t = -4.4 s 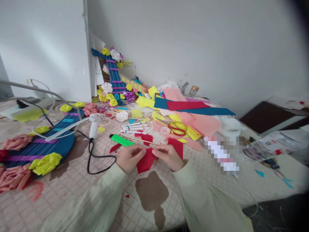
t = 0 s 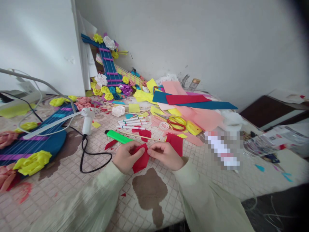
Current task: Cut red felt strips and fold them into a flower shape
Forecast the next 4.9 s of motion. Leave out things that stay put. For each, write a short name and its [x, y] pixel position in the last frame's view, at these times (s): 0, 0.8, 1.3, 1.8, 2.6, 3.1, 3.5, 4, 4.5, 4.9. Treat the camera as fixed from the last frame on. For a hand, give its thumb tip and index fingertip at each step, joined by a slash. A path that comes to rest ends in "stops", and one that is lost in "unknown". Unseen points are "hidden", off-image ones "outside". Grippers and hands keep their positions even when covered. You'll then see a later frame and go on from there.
red felt piece with trimmed corners: [141, 160] [142, 159] [143, 163] [147, 151] [145, 160] stops
left hand: [145, 149]/[144, 151] [146, 150]/[145, 152] [147, 151]/[147, 155] [149, 151]/[148, 151] [139, 153]/[138, 153] [137, 170]/[142, 167] [141, 172]/[142, 170] [141, 166]/[141, 169] stops
right hand: [148, 151]/[148, 155] [148, 150]/[148, 154] [149, 149]/[147, 151] [155, 142]/[153, 144] [157, 163]/[155, 165] [156, 166]/[154, 166] [156, 166]/[156, 168] [155, 163]/[157, 167] stops

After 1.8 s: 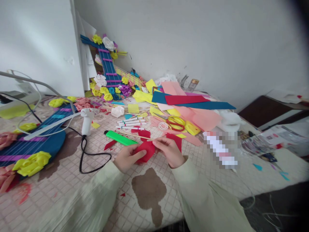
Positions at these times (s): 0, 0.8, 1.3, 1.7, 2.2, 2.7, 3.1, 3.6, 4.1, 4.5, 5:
red felt piece with trimmed corners: [146, 151] [145, 160] stops
left hand: [148, 151]/[147, 151] [138, 153]/[137, 153] [136, 170]/[141, 167] [141, 172]/[141, 170] [141, 166]/[140, 169] [141, 165]/[140, 167] [142, 165]/[139, 168] [141, 165]/[139, 169] [140, 165]/[138, 167] [138, 166]/[137, 167] [137, 167]/[137, 167]
right hand: [154, 142]/[153, 144] [157, 163]/[154, 165] [155, 166]/[153, 166] [155, 166]/[155, 168] [154, 163]/[156, 167] [154, 163]/[156, 167] [153, 162]/[156, 167] [153, 162]/[156, 167] [153, 162]/[156, 166] [153, 161]/[157, 166] [150, 166]/[146, 169]

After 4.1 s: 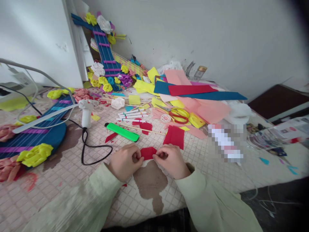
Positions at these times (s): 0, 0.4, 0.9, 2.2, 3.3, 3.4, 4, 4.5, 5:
left hand: [141, 158]/[139, 159] [139, 158]/[139, 159] [139, 159]/[139, 160] [137, 159]/[134, 159] [144, 148]/[148, 146] [144, 148]/[148, 147] [137, 165]/[145, 162] [139, 164]/[141, 162] [141, 160]/[140, 161]
right hand: [155, 155]/[157, 159] [155, 154]/[158, 159] [151, 159]/[148, 162] [141, 152]/[142, 150] [157, 151]/[151, 149] [156, 151]/[151, 152] [157, 157]/[154, 158] stops

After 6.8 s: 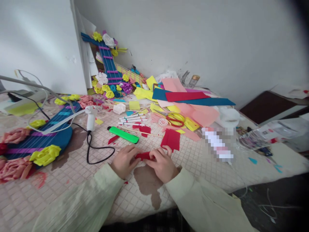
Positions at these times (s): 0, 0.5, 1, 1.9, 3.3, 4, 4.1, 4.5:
right hand: [149, 160]/[145, 163] [160, 161]/[154, 162] [153, 156]/[150, 157] [151, 155]/[151, 154] [152, 158]/[151, 156] [151, 153]/[149, 151] stops

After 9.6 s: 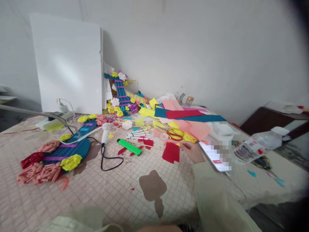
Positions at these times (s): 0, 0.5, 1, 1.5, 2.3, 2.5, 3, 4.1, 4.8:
red felt rectangle: [171, 152] [171, 152] [171, 152] [170, 149] [170, 142] [152, 149] [149, 154] [146, 143] [144, 141]
right hand: [182, 145]/[180, 144] [177, 147]/[173, 143] [177, 146]/[177, 144] unknown

